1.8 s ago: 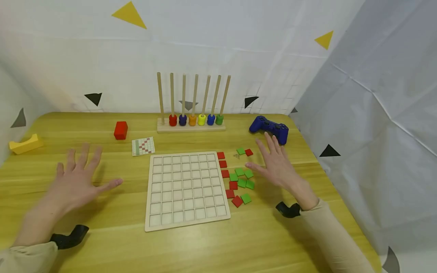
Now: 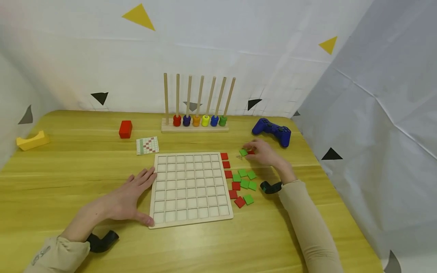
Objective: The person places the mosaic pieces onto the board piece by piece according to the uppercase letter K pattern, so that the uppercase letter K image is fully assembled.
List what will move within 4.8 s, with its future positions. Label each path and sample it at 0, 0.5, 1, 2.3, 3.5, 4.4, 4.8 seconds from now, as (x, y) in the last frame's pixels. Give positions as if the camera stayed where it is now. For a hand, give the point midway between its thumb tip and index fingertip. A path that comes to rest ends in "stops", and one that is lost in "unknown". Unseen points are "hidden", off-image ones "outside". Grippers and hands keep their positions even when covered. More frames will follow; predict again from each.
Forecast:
green square mosaic tile: (244, 152) (244, 154) (244, 154) (234, 149) (194, 152) (173, 158) (172, 159)
right hand: (249, 153) (249, 154) (250, 155) (240, 150) (200, 153) (180, 158) (178, 159)

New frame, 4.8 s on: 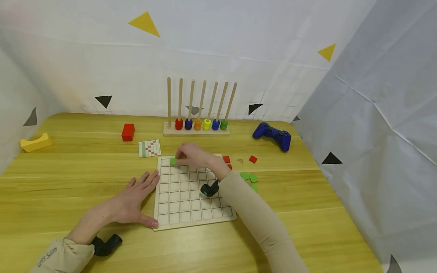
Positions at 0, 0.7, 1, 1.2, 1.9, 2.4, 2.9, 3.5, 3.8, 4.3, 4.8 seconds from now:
right hand: (180, 162) (180, 162) (179, 162) (179, 162) (179, 162) (180, 161) (186, 160) (208, 158) (221, 160) (244, 165) (258, 169)

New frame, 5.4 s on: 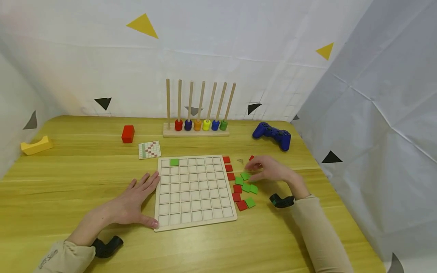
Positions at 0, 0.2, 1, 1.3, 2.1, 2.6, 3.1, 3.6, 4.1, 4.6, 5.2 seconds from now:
green square mosaic tile: (245, 176) (245, 176) (245, 176) (245, 176) (245, 175) (244, 173) (237, 166) (224, 165) (209, 166) (197, 168) (186, 170)
right hand: (251, 176) (250, 177) (250, 177) (250, 178) (251, 177) (251, 175) (243, 168) (230, 167) (215, 169) (203, 171) (192, 173)

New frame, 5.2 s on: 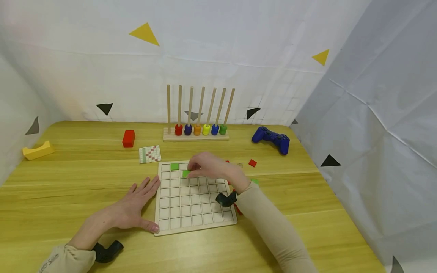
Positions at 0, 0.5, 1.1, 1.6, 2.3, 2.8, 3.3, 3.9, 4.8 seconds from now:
green square mosaic tile: (186, 174) (178, 175) stops
right hand: (192, 176) (185, 176) (179, 176) (179, 175) (180, 175) (180, 176) (182, 175) (195, 173) (229, 171)

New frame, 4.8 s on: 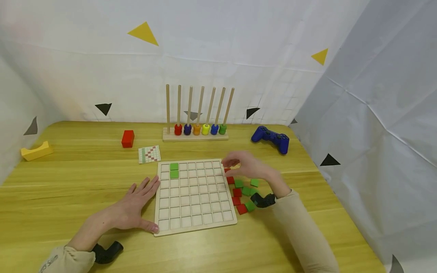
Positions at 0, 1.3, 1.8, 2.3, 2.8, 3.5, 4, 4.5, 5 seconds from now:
green square mosaic tile: (255, 183) (255, 183) (255, 183) (254, 182) (254, 182) (254, 182) (252, 180) (240, 175) (223, 174)
right hand: (228, 171) (262, 179) (260, 184) (260, 184) (260, 184) (260, 184) (258, 182) (246, 177) (230, 176)

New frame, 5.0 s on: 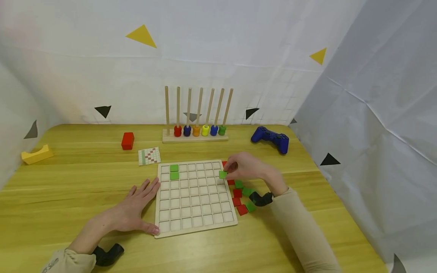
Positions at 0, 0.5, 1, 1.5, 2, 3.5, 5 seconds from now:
green square mosaic tile: (223, 174) (205, 176) (191, 180) (181, 183) (174, 184) stops
right hand: (230, 177) (212, 178) (198, 182) (188, 183) (180, 185) (180, 185) (212, 179)

